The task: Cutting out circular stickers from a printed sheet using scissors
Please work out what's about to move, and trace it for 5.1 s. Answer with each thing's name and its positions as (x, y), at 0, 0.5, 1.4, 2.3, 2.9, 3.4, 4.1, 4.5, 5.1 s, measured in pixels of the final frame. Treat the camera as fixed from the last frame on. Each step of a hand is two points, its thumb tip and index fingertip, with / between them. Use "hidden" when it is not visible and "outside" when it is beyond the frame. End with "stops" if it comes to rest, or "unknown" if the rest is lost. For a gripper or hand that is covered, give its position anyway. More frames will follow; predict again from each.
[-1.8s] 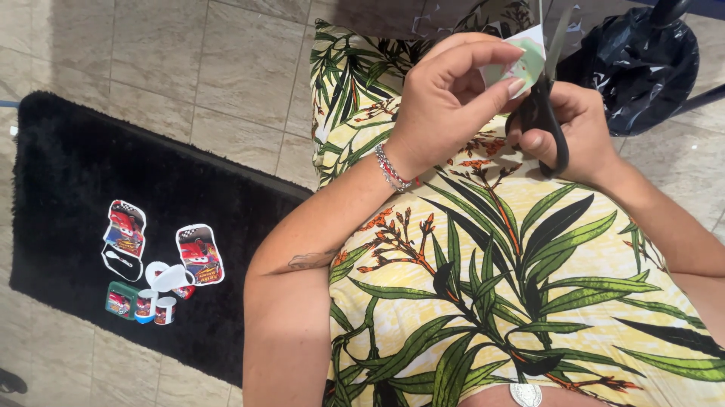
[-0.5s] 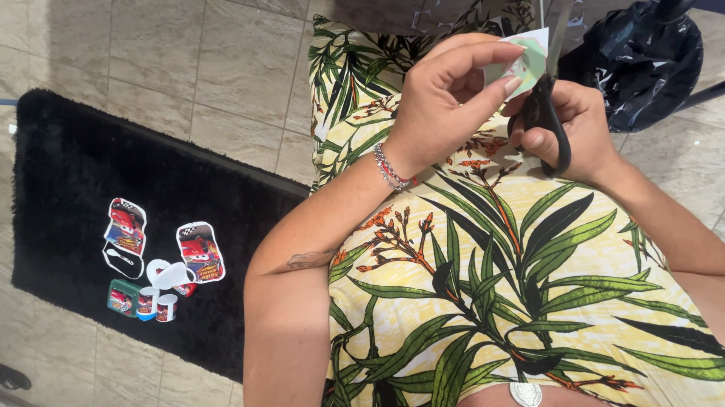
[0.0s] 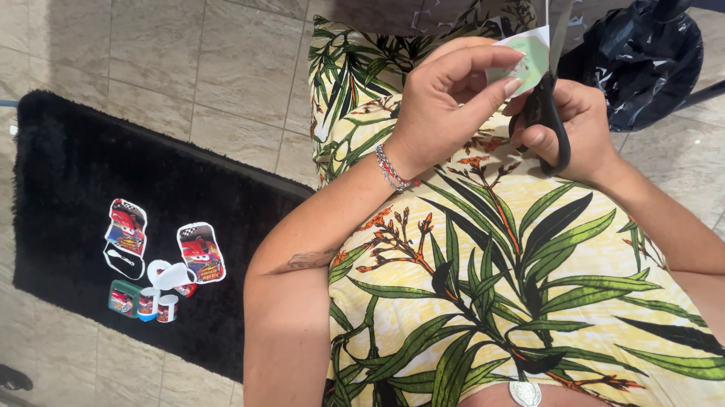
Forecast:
paper with round green sticker: (520, 61) (515, 58) (507, 47) (520, 58) (518, 61) (511, 57) (508, 52) (513, 59) (515, 59)
left hand: (514, 83)/(516, 60) (512, 79)/(512, 53) (499, 65)/(506, 42) (510, 80)/(514, 55) (505, 79)/(516, 57) (513, 79)/(514, 50) (502, 68)/(505, 45) (505, 76)/(510, 48) (509, 78)/(509, 50)

